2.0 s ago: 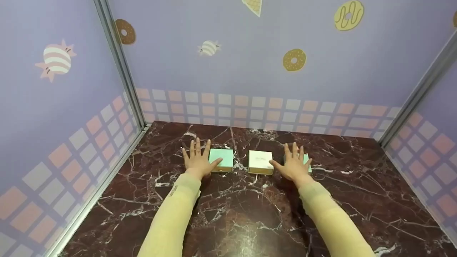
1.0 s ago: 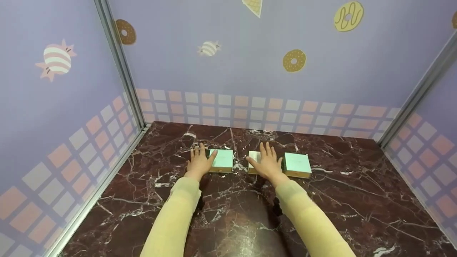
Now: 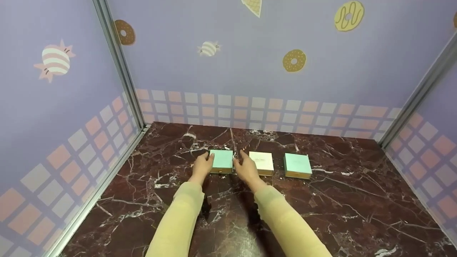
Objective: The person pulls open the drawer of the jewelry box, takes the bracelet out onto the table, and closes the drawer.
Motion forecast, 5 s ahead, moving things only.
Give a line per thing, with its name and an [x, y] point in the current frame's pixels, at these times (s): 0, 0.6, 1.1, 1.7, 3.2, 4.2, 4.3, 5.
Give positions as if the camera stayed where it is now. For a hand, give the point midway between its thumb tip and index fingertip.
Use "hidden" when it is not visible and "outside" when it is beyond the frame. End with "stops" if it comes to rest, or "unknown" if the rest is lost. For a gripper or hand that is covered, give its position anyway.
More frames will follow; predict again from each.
mint green jewelry box with drawer: [221, 161] [221, 162] [224, 166] [224, 169] [235, 185] [249, 190] [250, 190] [256, 192]
left hand: [208, 150] [210, 154] [212, 158] [212, 161] [222, 175] [237, 180] [238, 180] [244, 182]
right hand: [235, 151] [230, 157] [231, 160] [232, 163] [243, 180] [258, 186] [259, 186] [265, 188]

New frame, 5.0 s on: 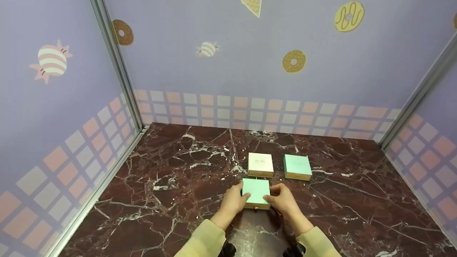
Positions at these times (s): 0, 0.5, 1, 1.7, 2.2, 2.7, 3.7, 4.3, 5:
right hand: [265, 190] [263, 189] [261, 185] [267, 180] [265, 198] [264, 192] stops

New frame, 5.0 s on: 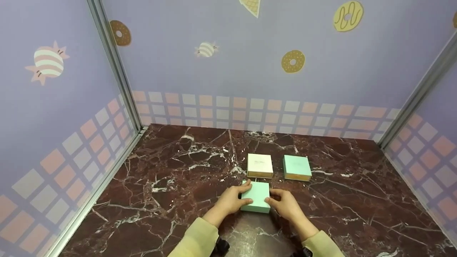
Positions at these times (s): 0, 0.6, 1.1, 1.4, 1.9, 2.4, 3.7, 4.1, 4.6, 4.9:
right hand: [264, 191] [265, 191] [271, 191] [268, 194] [267, 194] [267, 194] [271, 195] [273, 195] [276, 196] [277, 196]

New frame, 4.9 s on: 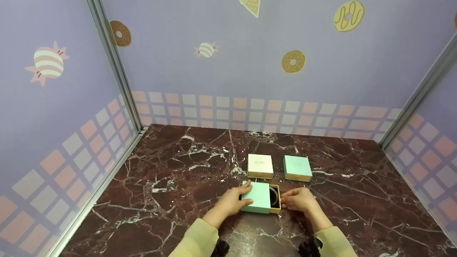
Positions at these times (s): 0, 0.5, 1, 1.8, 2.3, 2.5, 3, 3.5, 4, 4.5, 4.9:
right hand: [278, 196] [280, 197] [283, 197] [287, 197] [288, 197] [289, 197] [289, 197] [289, 197] [289, 198] [289, 188] [286, 181]

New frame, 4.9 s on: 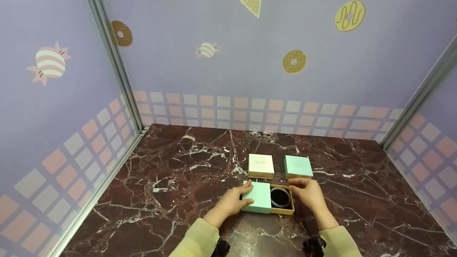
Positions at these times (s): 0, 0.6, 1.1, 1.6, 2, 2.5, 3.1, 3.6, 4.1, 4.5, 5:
silver bangle bracelet: [281, 198] [281, 198] [280, 198] [281, 198] [281, 198] [281, 198] [282, 197] [282, 198] [283, 197] [286, 195] [294, 194]
right hand: [287, 181] [279, 186] [278, 190] [279, 187] [279, 185] [279, 184] [283, 186] [283, 186] [285, 185] [288, 185] [296, 183]

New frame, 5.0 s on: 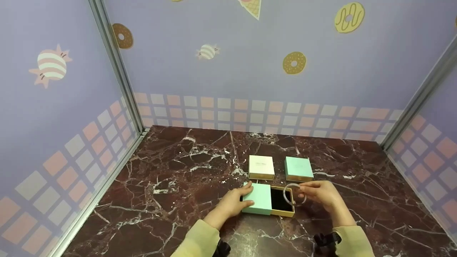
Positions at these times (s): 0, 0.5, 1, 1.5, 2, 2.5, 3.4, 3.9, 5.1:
silver bangle bracelet: [294, 195] [302, 195] [310, 195] [315, 199] [314, 200] stops
right hand: [296, 185] [302, 185] [311, 187] [317, 190] stops

